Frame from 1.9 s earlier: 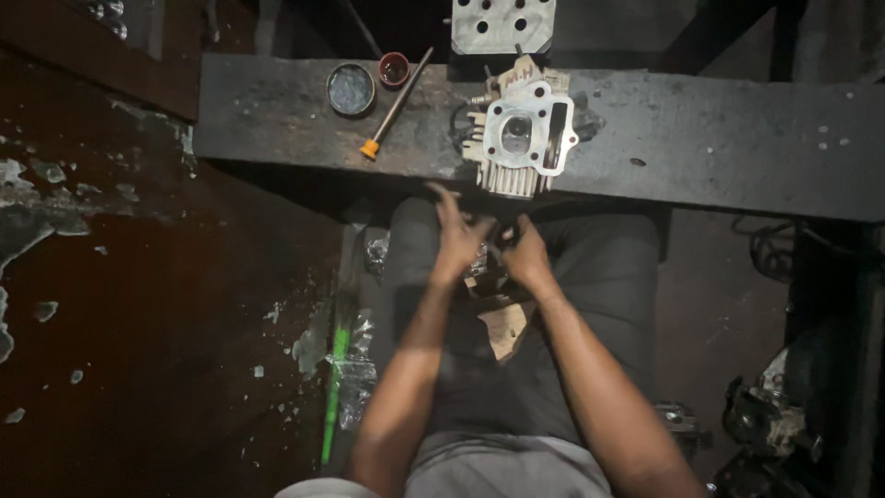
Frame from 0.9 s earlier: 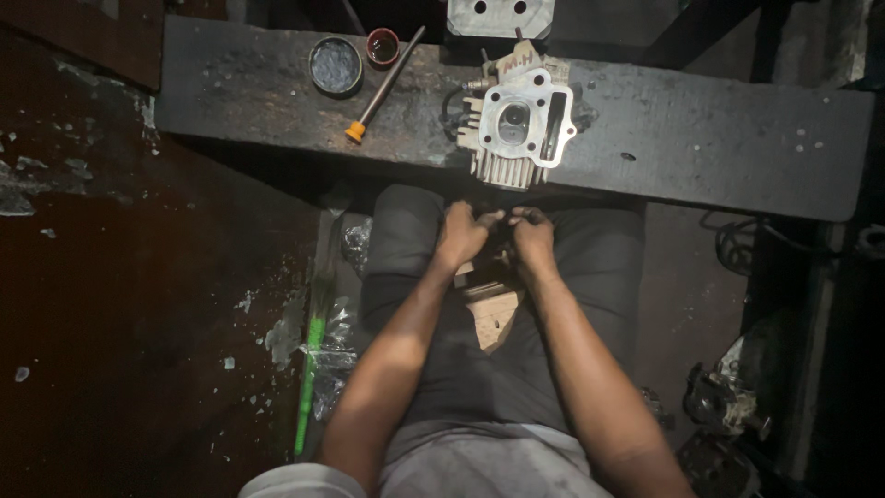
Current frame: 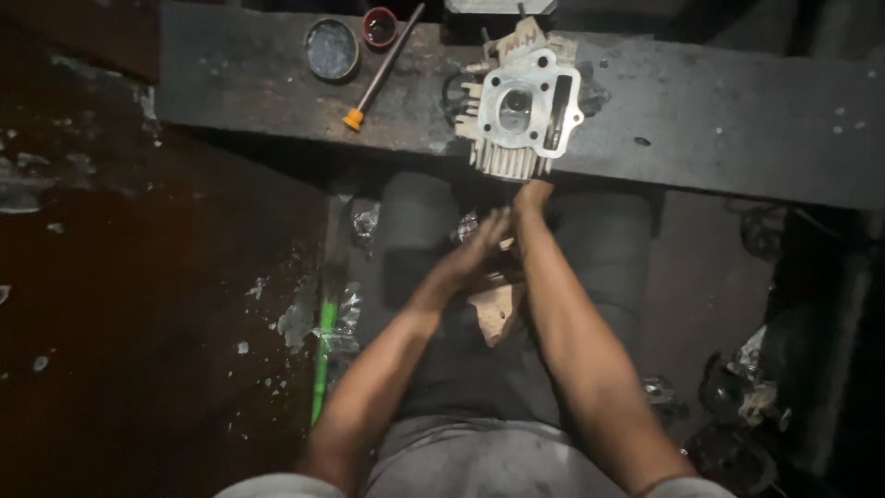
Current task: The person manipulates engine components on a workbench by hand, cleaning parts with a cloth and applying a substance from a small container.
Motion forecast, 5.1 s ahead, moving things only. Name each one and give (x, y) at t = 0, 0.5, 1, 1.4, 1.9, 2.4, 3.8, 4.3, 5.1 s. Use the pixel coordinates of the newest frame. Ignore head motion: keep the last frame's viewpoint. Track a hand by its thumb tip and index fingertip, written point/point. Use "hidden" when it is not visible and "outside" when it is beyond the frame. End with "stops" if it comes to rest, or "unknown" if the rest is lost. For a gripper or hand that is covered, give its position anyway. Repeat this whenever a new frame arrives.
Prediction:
thin dark lapping tube: (510, 219) (479, 216) (484, 210) (477, 213) (483, 215) (493, 216) (517, 218) (519, 215) (501, 219)
left hand: (483, 217)/(500, 213) (474, 188)/(490, 188) (486, 185)/(500, 188) (477, 187)/(491, 190) (479, 191)/(492, 193) (481, 217)/(494, 218) (494, 229)/(505, 232) (500, 224)/(510, 229) (490, 228)/(499, 225)
right hand: (530, 180)/(516, 185) (494, 211)/(483, 218) (486, 225)/(477, 230) (480, 224)/(472, 230) (482, 219)/(474, 225) (505, 196)/(495, 201) (530, 180)/(520, 183) (532, 180)/(523, 182) (512, 196)/(503, 198)

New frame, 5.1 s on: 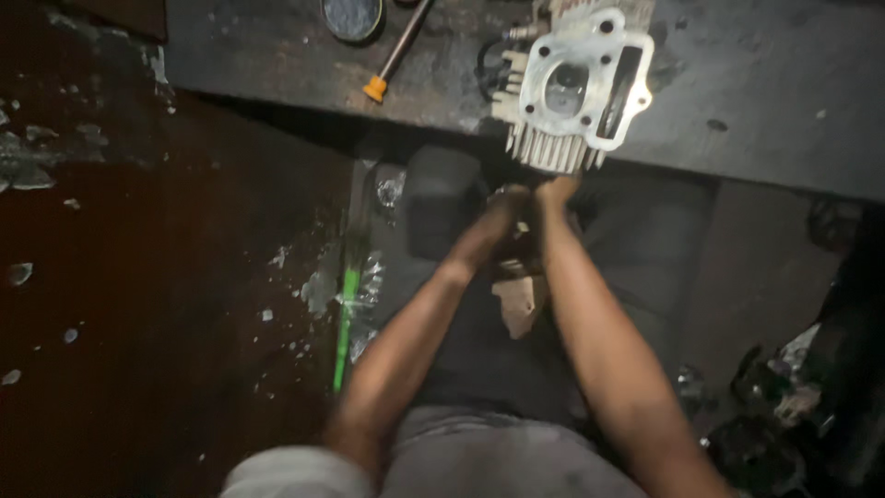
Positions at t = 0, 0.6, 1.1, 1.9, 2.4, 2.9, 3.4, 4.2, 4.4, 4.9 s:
thin dark lapping tube: (535, 202) (533, 205) (531, 211) (549, 207) (547, 203) (526, 201) (516, 200) (551, 191) stops
left hand: (523, 212)/(534, 209) (513, 202)/(525, 203) (517, 205)/(530, 207) (523, 207)/(538, 215) (528, 203)/(541, 211) (528, 204)/(537, 211) (526, 177)/(538, 179) (365, 98)/(326, 30) (352, 100)/(324, 10) (339, 89)/(336, 13)
right hand: (549, 176)/(540, 177) (554, 170)/(544, 170) (551, 177)/(541, 178) (565, 166)/(555, 166) (566, 166)/(557, 166) (550, 174)/(541, 173) (538, 185)/(529, 183) (581, 181)/(569, 175) (600, 200)/(591, 188) (560, 201)/(568, 170)

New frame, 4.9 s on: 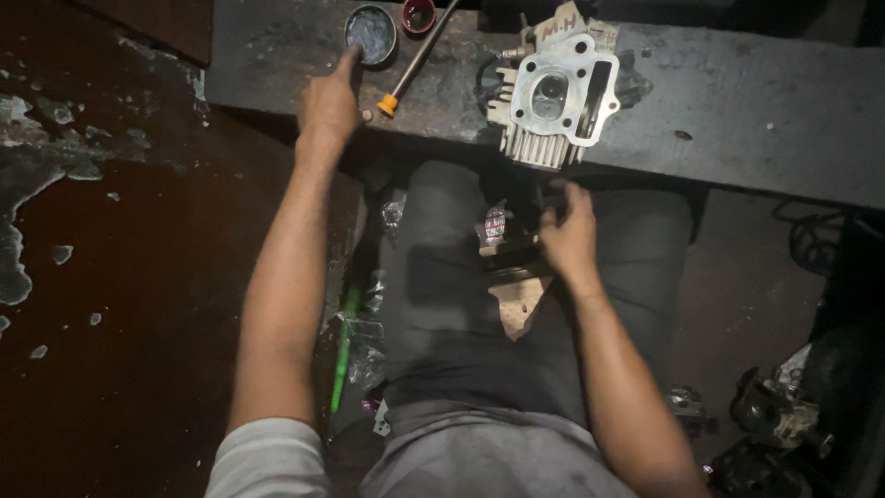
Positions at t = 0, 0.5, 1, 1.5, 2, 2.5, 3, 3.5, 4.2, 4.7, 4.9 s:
left hand: (354, 108)/(356, 43) (368, 116)/(358, 44) (376, 109)/(337, 41) (546, 164)/(533, 117) (547, 163)/(540, 121) (551, 162)/(533, 110) (551, 165)/(545, 119) (469, 160)/(394, 147) (492, 182)/(459, 151) (539, 199)/(539, 210) (544, 201)/(538, 210)
right hand: (552, 211)/(559, 183) (539, 215)/(550, 185) (540, 214)/(539, 191) (531, 219)/(543, 199) (524, 212)/(537, 206) (520, 212)/(534, 203) (524, 210)/(533, 207) (515, 215)/(536, 210) (525, 206)/(536, 202) (528, 220)/(544, 198) (522, 245)/(533, 217)

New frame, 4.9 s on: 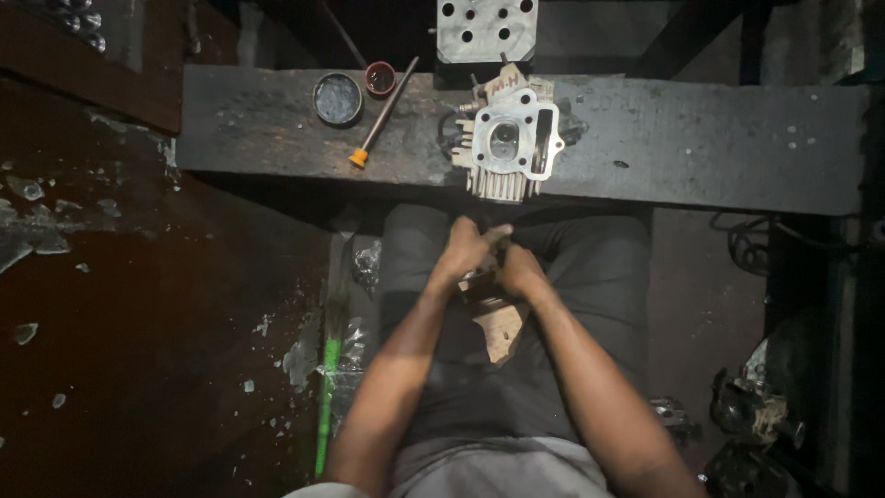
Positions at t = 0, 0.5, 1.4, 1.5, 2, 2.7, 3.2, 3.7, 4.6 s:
left hand: (505, 228)/(501, 237) (506, 225)/(497, 239) (504, 227)/(497, 229) (505, 228)/(495, 234) (505, 228)/(497, 230) (486, 227)/(482, 212) (461, 218)/(461, 202) stops
right hand: (492, 270)/(498, 245) (498, 263)/(502, 240) (495, 255)/(503, 238) (495, 255)/(503, 236) (498, 251)/(504, 238) (499, 240)/(504, 223) (494, 241)/(499, 226) (499, 247)/(500, 225) (490, 243)/(493, 224)

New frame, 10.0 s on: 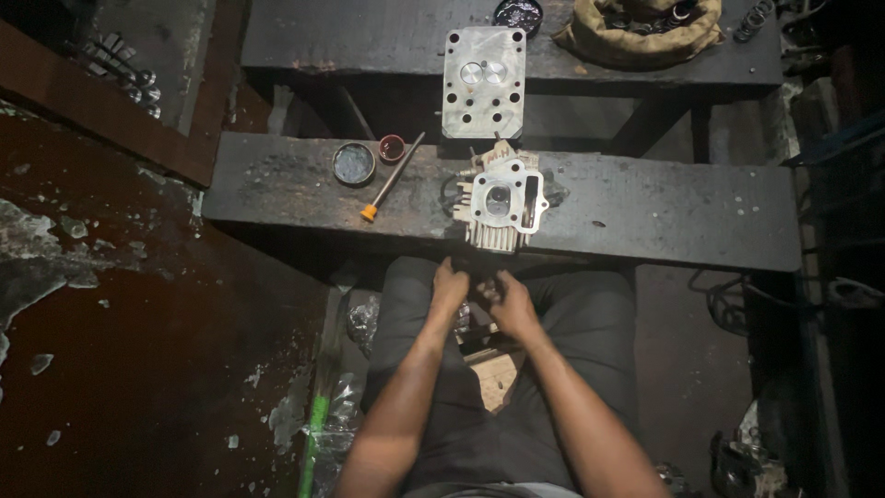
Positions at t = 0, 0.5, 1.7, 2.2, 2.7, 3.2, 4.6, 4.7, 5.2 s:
thin dark lapping tube: (491, 282) (488, 285) (468, 297) (463, 293) (472, 298) (483, 302) (498, 291) (479, 294) (489, 285)
left hand: (460, 273)/(461, 256) (461, 267)/(459, 255) (472, 268)/(481, 273) (469, 271)/(480, 274) (470, 287)/(481, 286) (476, 302)/(486, 297) (480, 293)/(492, 294) (479, 284)/(490, 285) (478, 311)/(478, 292)
right hand: (494, 294)/(489, 276) (487, 300)/(493, 283) (461, 298)/(458, 296) (454, 309)/(452, 307) (473, 292)/(470, 291) (490, 273)/(487, 274) (505, 267)/(501, 269) (489, 284)/(485, 286) (513, 251)/(509, 251)

